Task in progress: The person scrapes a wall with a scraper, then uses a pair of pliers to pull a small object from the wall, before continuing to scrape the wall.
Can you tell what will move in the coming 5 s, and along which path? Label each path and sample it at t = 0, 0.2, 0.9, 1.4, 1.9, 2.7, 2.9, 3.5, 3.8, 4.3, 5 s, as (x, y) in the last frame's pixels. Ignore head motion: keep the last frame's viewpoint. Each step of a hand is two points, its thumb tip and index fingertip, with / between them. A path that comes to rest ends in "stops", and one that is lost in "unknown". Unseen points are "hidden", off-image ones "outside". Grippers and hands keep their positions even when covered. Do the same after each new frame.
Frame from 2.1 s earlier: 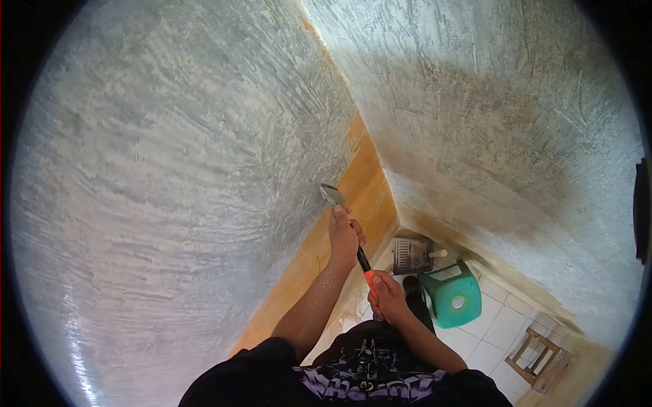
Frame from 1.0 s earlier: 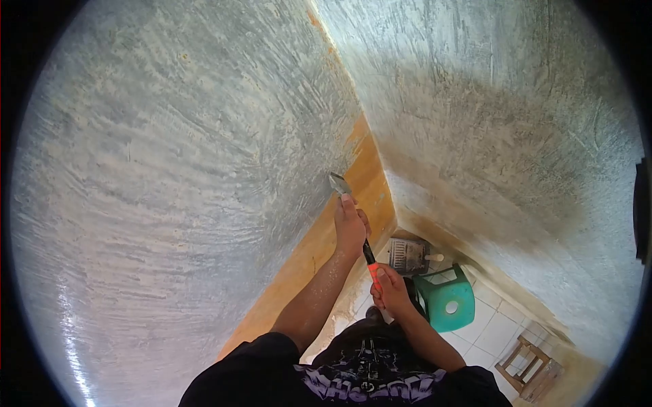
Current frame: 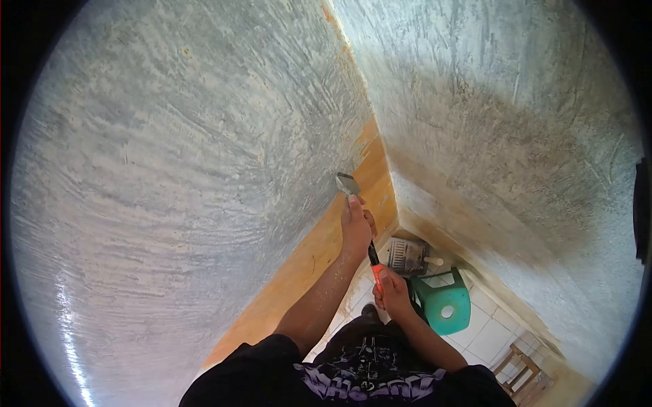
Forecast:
long scraper with black and orange handle: (371, 247) (371, 246) (374, 240) (372, 243) (337, 286) (333, 285) (331, 288) (335, 285) (338, 283) (337, 288) (321, 297)
left hand: (351, 198)/(363, 207) (351, 195)/(363, 203) (356, 188)/(367, 196) (352, 196)/(364, 204) (312, 253)/(325, 256) (316, 246)/(327, 250) (316, 247)/(326, 251) (319, 244)/(329, 249) (322, 242)/(332, 247) (316, 258)/(326, 261) (286, 292)/(298, 286)
right hand: (384, 271)/(372, 269) (384, 269)/(371, 267) (384, 266)/(372, 261) (385, 270)/(375, 266) (355, 312)/(353, 302) (341, 309)/(337, 301) (341, 309)/(335, 303) (348, 309)/(340, 304) (351, 307)/(344, 302) (357, 320)/(356, 309) (364, 305)/(365, 308)

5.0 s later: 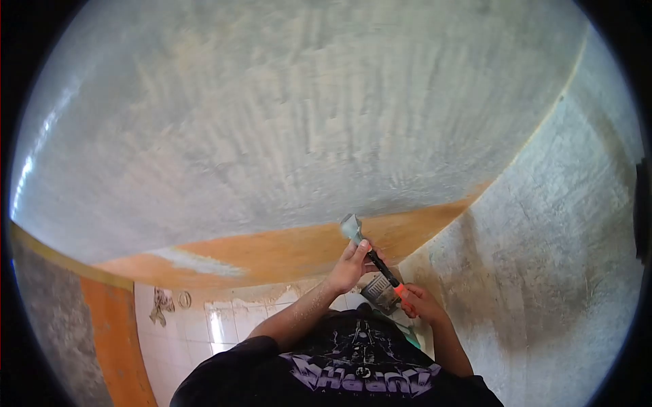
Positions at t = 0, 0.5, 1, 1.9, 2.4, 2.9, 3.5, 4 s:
long scraper with black and orange handle: (380, 265) (395, 257) (404, 247) (398, 247) (395, 248) (377, 253) (395, 253) (376, 251)
left hand: (363, 241)/(372, 244) (382, 241)/(388, 245) (389, 231)/(394, 234) (381, 231)/(387, 233) (376, 232)/(382, 233) (356, 237)/(364, 237) (373, 232)/(380, 235) (356, 236)/(363, 238)
right hand: (403, 292)/(398, 296) (422, 285)/(419, 289) (429, 269)/(430, 271) (425, 268)/(428, 268) (422, 268)/(426, 268) (402, 275)/(407, 275) (422, 274)/(416, 274) (408, 274)/(407, 273)

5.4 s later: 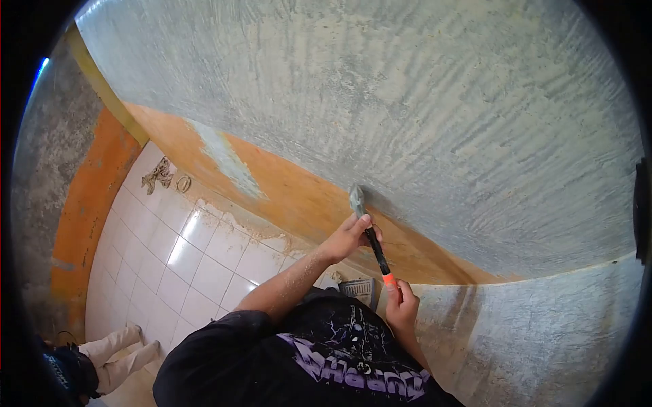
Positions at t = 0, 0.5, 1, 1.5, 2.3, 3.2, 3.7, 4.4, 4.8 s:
long scraper with black and orange handle: (377, 247) (360, 238) (374, 253) (369, 252) (351, 242) (309, 218) (268, 194) (261, 192) (276, 202)
left hand: (367, 216)/(373, 224) (352, 209)/(358, 219) (371, 225)/(374, 236) (367, 222)/(369, 232) (347, 211)/(350, 222) (300, 183)/(307, 195) (256, 161)/(265, 172) (246, 155)/(261, 163) (253, 156)/(270, 166)
right hand: (390, 285)/(392, 284) (375, 280)/(376, 280) (384, 294)/(385, 293) (375, 293)/(377, 292) (359, 284)/(363, 282) (318, 259)/(324, 258) (280, 233)/(287, 232) (273, 226)/(282, 228) (291, 241)/(293, 237)

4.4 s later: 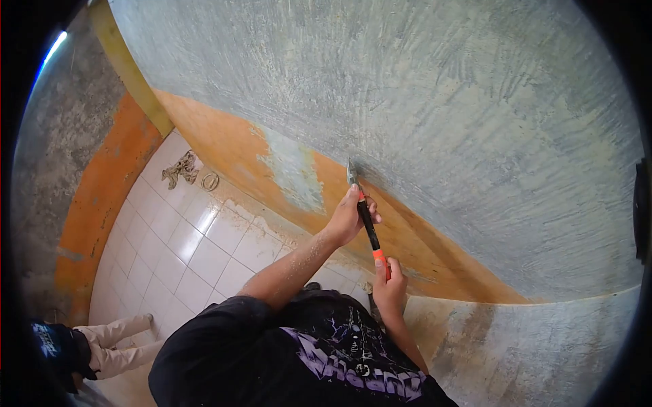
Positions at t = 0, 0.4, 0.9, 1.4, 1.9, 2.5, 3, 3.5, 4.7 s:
long scraper with black and orange handle: (369, 226) (385, 238) (379, 235) (361, 231) (332, 204) (319, 211) (344, 228) (357, 234) (364, 235)
left hand: (354, 185)/(369, 196) (364, 189)/(384, 203) (364, 184)/(379, 200) (351, 177)/(363, 196) (314, 154)/(331, 168) (320, 160)/(324, 176) (351, 181)/(350, 195) (363, 187)/(362, 201) (370, 190)/(366, 205)
right hand: (380, 261)/(384, 262) (396, 275)/(393, 270) (386, 273)/(388, 267) (364, 268)/(368, 261) (341, 242)/(347, 235) (322, 250)/(322, 243) (345, 266)/(344, 261) (359, 271)/(357, 266) (366, 272)/(363, 269)

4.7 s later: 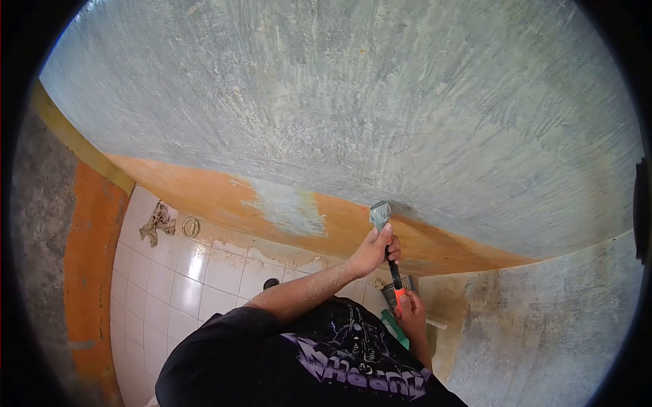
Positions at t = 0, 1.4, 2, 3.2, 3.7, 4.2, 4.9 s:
long scraper with black and orange handle: (392, 265) (379, 256) (350, 248) (294, 234) (248, 222) (237, 220) (244, 222)
left hand: (390, 223)/(389, 237) (366, 214)/(369, 229) (331, 202)/(338, 218) (271, 188)/(278, 203) (227, 179)/(234, 193) (217, 182)/(228, 191) (219, 183)/(232, 194)
right hand: (401, 295)/(396, 292) (396, 285)/(394, 282) (371, 279)/(369, 275) (314, 265)/(316, 263) (266, 252)/(274, 251) (255, 252)/(262, 251) (262, 253)/(267, 251)

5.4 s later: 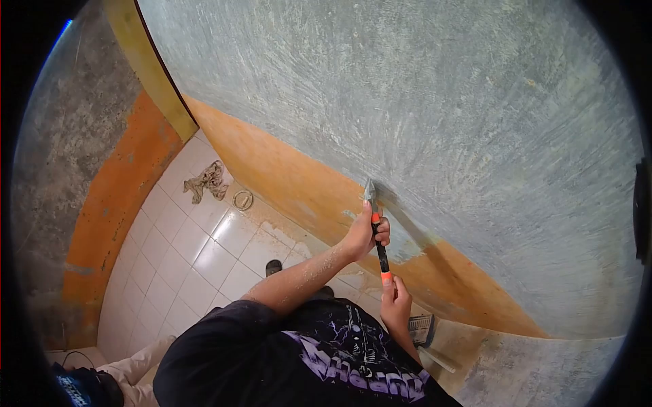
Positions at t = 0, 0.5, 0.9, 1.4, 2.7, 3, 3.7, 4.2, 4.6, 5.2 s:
long scraper with black and orange handle: (380, 247) (363, 237) (325, 207) (291, 192) (283, 185) (274, 183) (235, 150) (243, 176) (272, 187) (280, 187)
left hand: (366, 198)/(378, 217) (347, 185)/(360, 206) (306, 162)/(321, 178) (278, 148)/(290, 164) (270, 145)/(282, 159) (264, 140)/(275, 157) (226, 115)/(234, 126) (247, 137)/(248, 150) (274, 146)/(274, 159) (277, 147)/(277, 160)
right hand: (387, 279)/(386, 280) (370, 269)/(368, 269) (336, 237)/(339, 240) (296, 221)/(301, 223) (289, 215)/(294, 218) (276, 212)/(282, 215) (240, 173)/(244, 178) (242, 211)/(245, 208) (275, 220)/(277, 219) (285, 220)/(288, 222)

